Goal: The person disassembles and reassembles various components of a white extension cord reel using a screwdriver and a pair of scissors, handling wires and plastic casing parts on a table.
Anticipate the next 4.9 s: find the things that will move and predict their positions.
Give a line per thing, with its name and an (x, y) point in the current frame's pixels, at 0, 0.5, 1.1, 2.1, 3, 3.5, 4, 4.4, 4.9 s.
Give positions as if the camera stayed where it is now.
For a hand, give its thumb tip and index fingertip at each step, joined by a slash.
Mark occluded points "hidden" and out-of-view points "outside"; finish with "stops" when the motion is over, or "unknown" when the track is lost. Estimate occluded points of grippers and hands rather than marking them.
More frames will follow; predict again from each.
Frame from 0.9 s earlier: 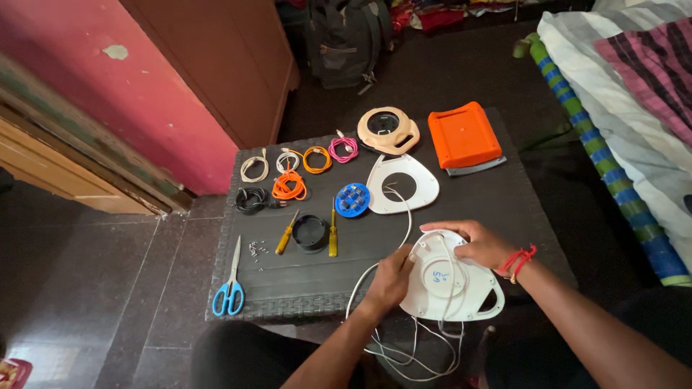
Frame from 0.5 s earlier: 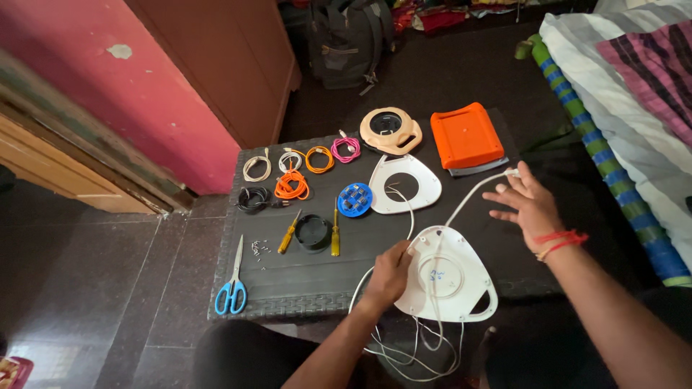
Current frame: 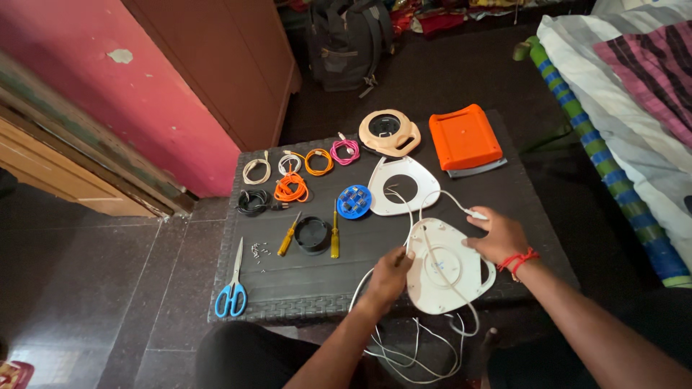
white plastic reel casing half with attached cord: (448, 267) (483, 230) (503, 235) stops
long white cable with stripped wire ends: (409, 238) (409, 238) (412, 255) (447, 269) (407, 292) (415, 302) (435, 325) (424, 276) (434, 280)
left hand: (413, 255)/(413, 257) (411, 272)/(403, 257) (413, 273)/(403, 248) (417, 292)/(422, 285) (406, 242)/(404, 242) (390, 229)/(392, 232) (406, 230)/(409, 233) (402, 231)/(401, 235) (421, 252)/(422, 254)
right hand: (464, 242)/(475, 208) (509, 218)/(533, 183) (435, 249)/(435, 221) (430, 221)/(422, 226) (422, 248)/(417, 249) (431, 237)/(426, 240) (416, 239)/(415, 237) (429, 245)/(432, 243) (438, 258)/(452, 273)

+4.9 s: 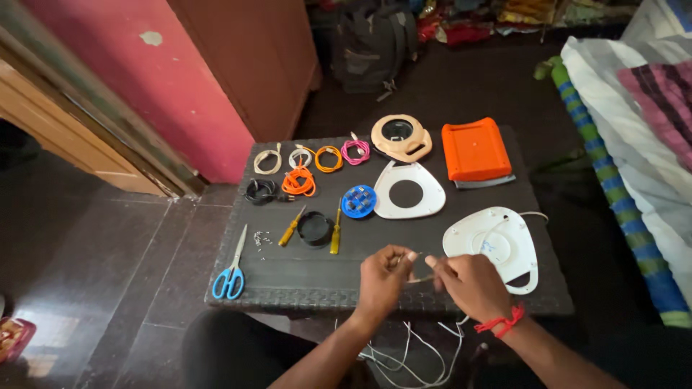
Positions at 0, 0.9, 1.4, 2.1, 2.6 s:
long white cable with stripped wire ends: (419, 279) (422, 271) (408, 266) (407, 304) (425, 302)
left hand: (414, 256)/(414, 258) (420, 268)/(413, 264) (409, 260)/(407, 258) (383, 244)/(388, 246) (337, 249)/(338, 233)
right hand: (429, 263)/(441, 280) (436, 260)/(436, 268) (460, 240)/(460, 265) (424, 251)/(416, 259) (437, 238)/(431, 243)

